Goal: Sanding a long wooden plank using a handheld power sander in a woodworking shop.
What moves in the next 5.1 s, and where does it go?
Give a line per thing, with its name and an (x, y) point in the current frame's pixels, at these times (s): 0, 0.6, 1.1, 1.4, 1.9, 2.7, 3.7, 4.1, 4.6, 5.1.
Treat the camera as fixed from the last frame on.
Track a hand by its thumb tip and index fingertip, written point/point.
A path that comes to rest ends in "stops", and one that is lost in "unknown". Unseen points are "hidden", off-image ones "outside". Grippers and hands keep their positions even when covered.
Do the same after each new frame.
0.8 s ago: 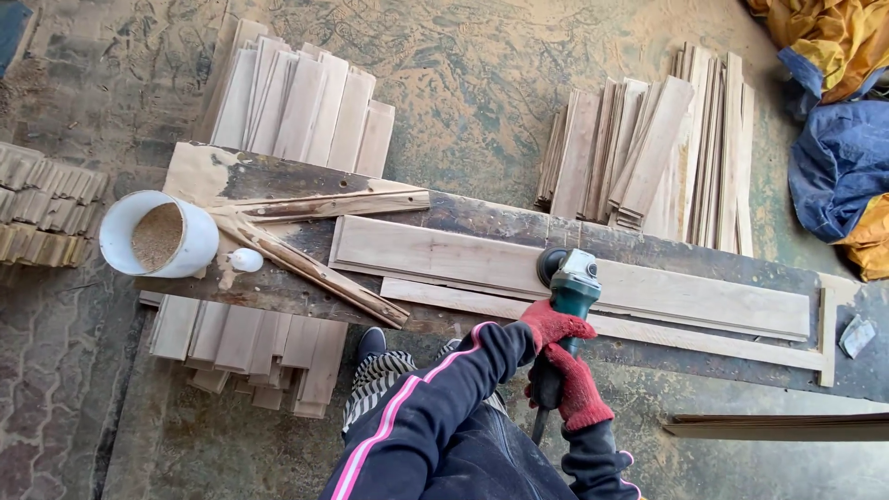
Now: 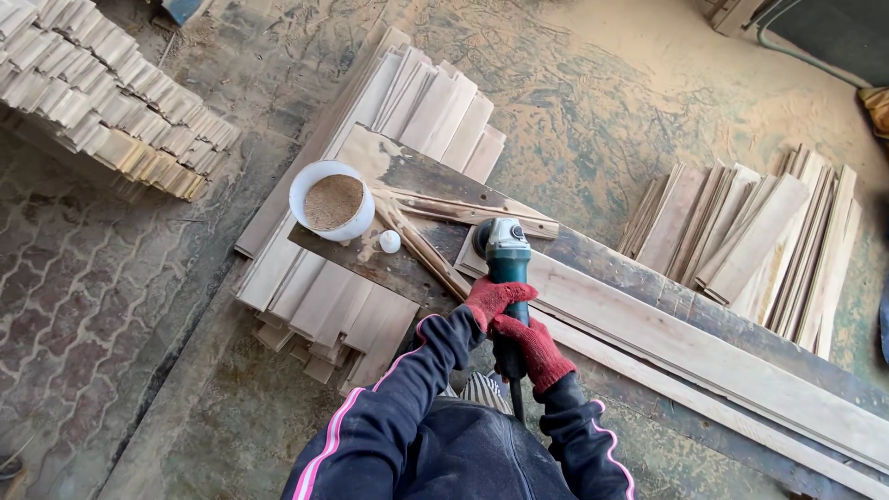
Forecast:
teal and silver power sander: (508, 285) (510, 323) (636, 381) (589, 361) (495, 312) (584, 343) (599, 341) (661, 374) (525, 291) (584, 316)
left hand: (524, 289)/(512, 282) (535, 342)/(527, 335) (654, 413)/(635, 393) (610, 391)/(597, 373) (517, 329)/(508, 320) (603, 367)/(588, 352) (618, 364)/(606, 351) (686, 397)/(665, 383) (544, 298)/(538, 301) (606, 323)/(596, 321)
right hand: (491, 322)/(501, 331) (512, 371)/(513, 375) (612, 420)/(590, 424) (570, 407)/(559, 410) (482, 359)/(489, 358) (566, 384)/(555, 388) (581, 380)/(571, 382) (641, 405)/(618, 410) (516, 335)/(523, 337) (573, 357)/(577, 363)

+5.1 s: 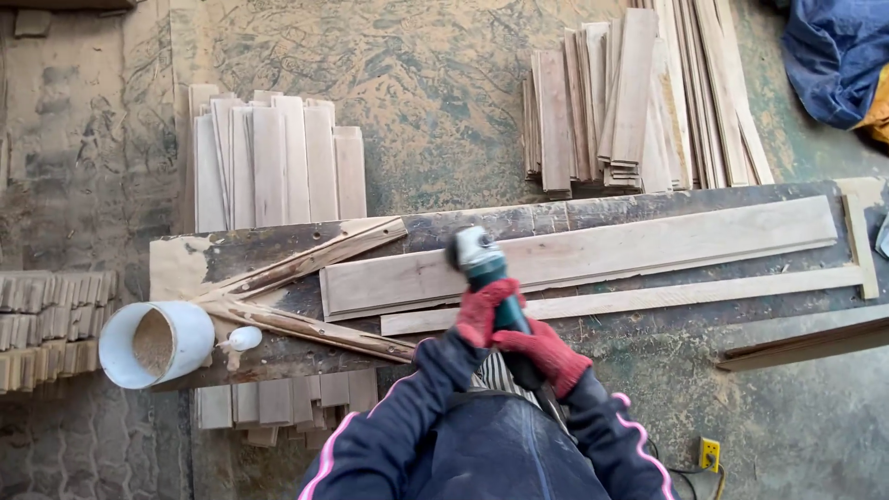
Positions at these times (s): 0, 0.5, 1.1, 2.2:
teal and silver power sander: (493, 289) (544, 303) (371, 325) (544, 305)
left hand: (517, 283)/(513, 283) (562, 308)/(556, 297) (392, 314)/(392, 317) (564, 308)/(556, 297)
right hand: (494, 339)/(505, 338) (543, 353)/(537, 356) (374, 387)/(396, 371) (545, 359)/(540, 354)

